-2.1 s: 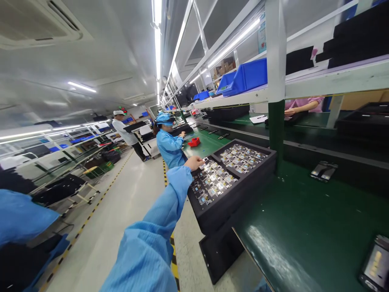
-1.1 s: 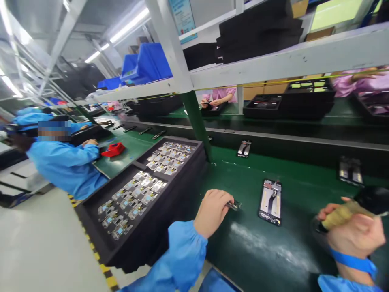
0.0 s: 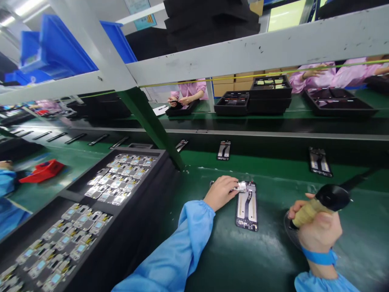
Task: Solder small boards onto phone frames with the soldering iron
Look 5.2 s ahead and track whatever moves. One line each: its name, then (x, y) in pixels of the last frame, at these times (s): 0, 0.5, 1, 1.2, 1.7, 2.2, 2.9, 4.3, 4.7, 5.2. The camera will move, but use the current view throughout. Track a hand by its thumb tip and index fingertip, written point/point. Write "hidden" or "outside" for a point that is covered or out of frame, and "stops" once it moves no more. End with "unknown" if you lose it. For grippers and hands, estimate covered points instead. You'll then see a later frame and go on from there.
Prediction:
tape-wrapped soldering iron: (316, 208) (318, 208) (318, 207) (319, 208) (319, 208) (322, 215) (311, 213) (293, 213) (342, 219) (331, 211)
phone frame with ribbon cable: (247, 206) (247, 206) (247, 206) (247, 206) (273, 260) (273, 262) (272, 262) (265, 260) (268, 257) (271, 256)
small circuit board: (241, 187) (251, 188) (250, 184) (250, 186) (271, 225) (269, 227) (268, 226) (260, 226) (264, 224) (268, 223)
left hand: (236, 191)/(238, 188) (247, 193)/(249, 187) (247, 191)/(249, 187) (247, 193)/(249, 187) (271, 237)/(271, 229) (274, 243)/(273, 233) (274, 244)/(274, 234) (261, 235)/(264, 233) (259, 234)/(263, 231) (257, 232)/(261, 231)
right hand: (324, 210)/(309, 197) (335, 215)/(311, 198) (336, 215)/(311, 197) (332, 214)/(309, 197) (331, 213)/(309, 198) (337, 228)/(306, 199) (320, 226)/(297, 204) (300, 227)/(279, 202) (362, 236)/(317, 203) (346, 224)/(314, 202)

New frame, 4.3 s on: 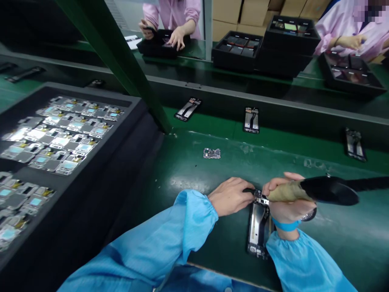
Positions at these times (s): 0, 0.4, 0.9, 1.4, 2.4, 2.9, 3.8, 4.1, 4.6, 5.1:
tape-wrapped soldering iron: (304, 191) (358, 200) (341, 190) (369, 211) (301, 202) (340, 190) (319, 185) (327, 185) (325, 183) (328, 190)
phone frame with ribbon cable: (258, 225) (267, 225) (285, 226) (271, 232) (258, 232) (309, 213) (345, 118) stops
phone frame with ribbon cable: (252, 119) (252, 119) (252, 119) (252, 119) (252, 119) (252, 119) (291, 123) (286, 124) (266, 163) (254, 192)
small circuit board: (261, 199) (296, 200) hidden (293, 210) (260, 205) (339, 195) (336, 105) stops
left hand: (251, 202)/(254, 200) (249, 201)/(253, 198) (248, 199)/(252, 199) (249, 201)/(253, 199) (252, 201)/(252, 200) (256, 228)/(264, 219) (279, 144)/(283, 138) (283, 140)/(287, 140) (256, 183)/(264, 181) (233, 187)/(242, 185)
right hand: (315, 206)/(285, 177) (385, 220)/(327, 181) (361, 205)/(320, 178) (388, 226)/(331, 184) (318, 218)/(283, 187) (362, 202)/(319, 177) (336, 194)/(307, 175) (346, 197)/(311, 176) (342, 194)/(309, 174) (343, 203)/(314, 178)

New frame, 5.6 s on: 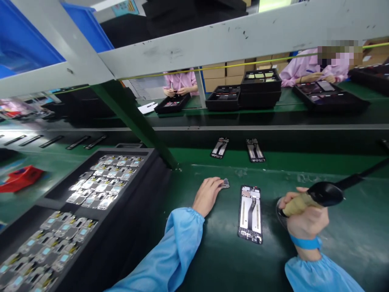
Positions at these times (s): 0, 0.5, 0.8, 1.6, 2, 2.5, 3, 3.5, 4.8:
tape-wrapped soldering iron: (310, 199) (312, 199) (313, 199) (312, 199) (310, 199) (310, 199) (313, 195) (310, 202) (320, 198)
phone frame with ribbon cable: (250, 213) (250, 213) (250, 213) (250, 213) (250, 213) (252, 214) (263, 251) stops
small circuit board: (223, 183) (253, 191) (253, 192) (253, 192) (253, 191) (252, 189) (262, 219) stops
left hand: (220, 187)/(225, 183) (247, 193)/(253, 188) (248, 194)/(252, 190) (250, 197)/(252, 194) (250, 196)/(252, 194) (254, 198)/(259, 195) (264, 232)/(270, 223) (261, 227)/(263, 223) (248, 224)/(252, 224)
right hand: (320, 208)/(300, 191) (323, 210)/(300, 192) (327, 212)/(301, 192) (325, 210)/(302, 192) (325, 210)/(300, 191) (323, 210)/(300, 191) (325, 207)/(301, 190) (322, 217)/(293, 192) (330, 208)/(302, 191)

